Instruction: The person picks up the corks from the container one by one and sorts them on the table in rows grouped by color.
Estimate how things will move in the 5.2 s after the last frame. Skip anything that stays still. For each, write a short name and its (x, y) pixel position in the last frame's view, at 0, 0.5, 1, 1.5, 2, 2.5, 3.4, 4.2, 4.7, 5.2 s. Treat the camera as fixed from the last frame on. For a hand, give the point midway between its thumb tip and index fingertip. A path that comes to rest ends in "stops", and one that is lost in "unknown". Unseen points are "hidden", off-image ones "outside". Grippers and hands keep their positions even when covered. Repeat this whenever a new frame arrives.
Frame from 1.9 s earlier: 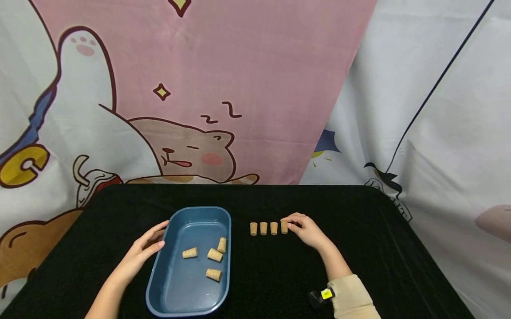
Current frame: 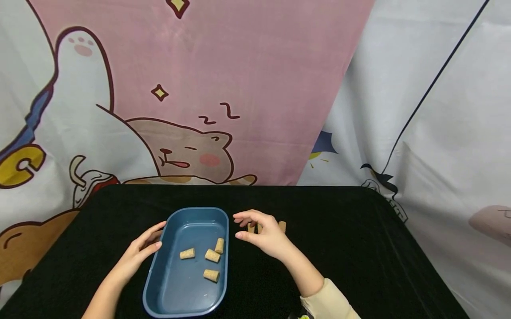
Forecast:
tan cork: (187, 253) (187, 253) (187, 253) (187, 253) (187, 254) (186, 254) (187, 243) (207, 238) (224, 236) (239, 233)
right hand: (239, 226) (208, 235) (193, 242) (191, 251) (193, 256) (193, 256) (194, 244) (213, 240) (232, 237) (248, 232)

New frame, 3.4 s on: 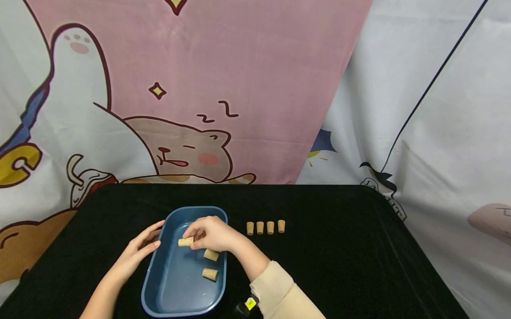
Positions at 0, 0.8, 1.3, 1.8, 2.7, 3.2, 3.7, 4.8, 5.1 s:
tan cork: (186, 242) (205, 237) (223, 235) (238, 232) (250, 239) (251, 247) stops
right hand: (192, 244) (211, 239) (231, 236) (247, 231) (256, 234) (255, 243) (254, 245) (254, 240) (243, 239)

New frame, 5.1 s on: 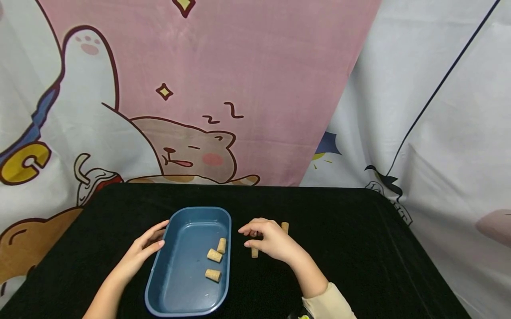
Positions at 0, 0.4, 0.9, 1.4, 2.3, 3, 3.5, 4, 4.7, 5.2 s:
tan cork: (215, 255) (215, 255) (215, 255) (215, 255) (214, 255) (210, 251) (208, 246) (223, 242) (248, 243) (263, 246)
right hand: (247, 240) (231, 249) (215, 252) (216, 255) (217, 259) (213, 254) (212, 249) (227, 245) (253, 246) (268, 249)

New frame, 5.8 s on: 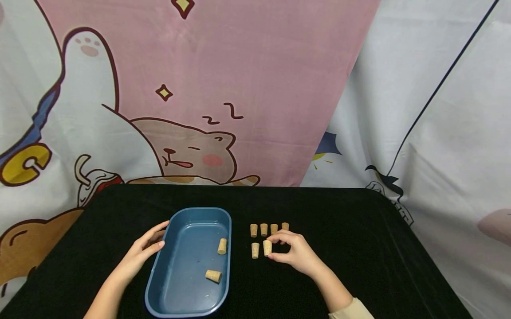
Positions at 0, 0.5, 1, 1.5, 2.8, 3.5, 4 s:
right hand: (272, 250) (272, 251) (272, 246) (248, 244) (211, 267) (218, 277) (215, 283)

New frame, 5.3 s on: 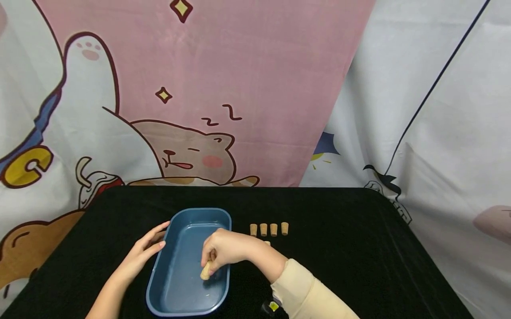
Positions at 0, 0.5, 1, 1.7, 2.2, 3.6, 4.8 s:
tan cork: (208, 270) (209, 254) (223, 244) (257, 239) (272, 241) (279, 249) hidden
right hand: (211, 273) (217, 256) (233, 248) (264, 246) (279, 248) (283, 256) (250, 245)

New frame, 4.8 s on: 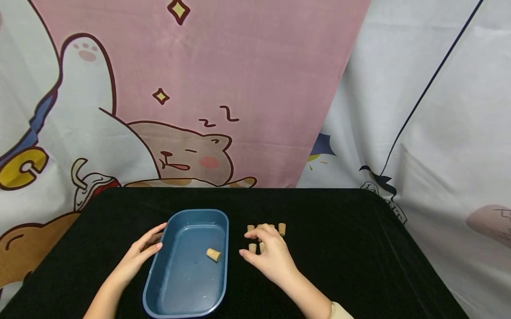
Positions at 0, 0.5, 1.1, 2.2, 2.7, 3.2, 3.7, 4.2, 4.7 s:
tan cork: (213, 254) (213, 254) (213, 254) (210, 253) (209, 255) (208, 250) (210, 243) (221, 240) (234, 242)
right hand: (247, 245) (226, 250) (216, 254) (220, 257) (221, 257) (218, 253) (219, 246) (230, 243) (243, 246)

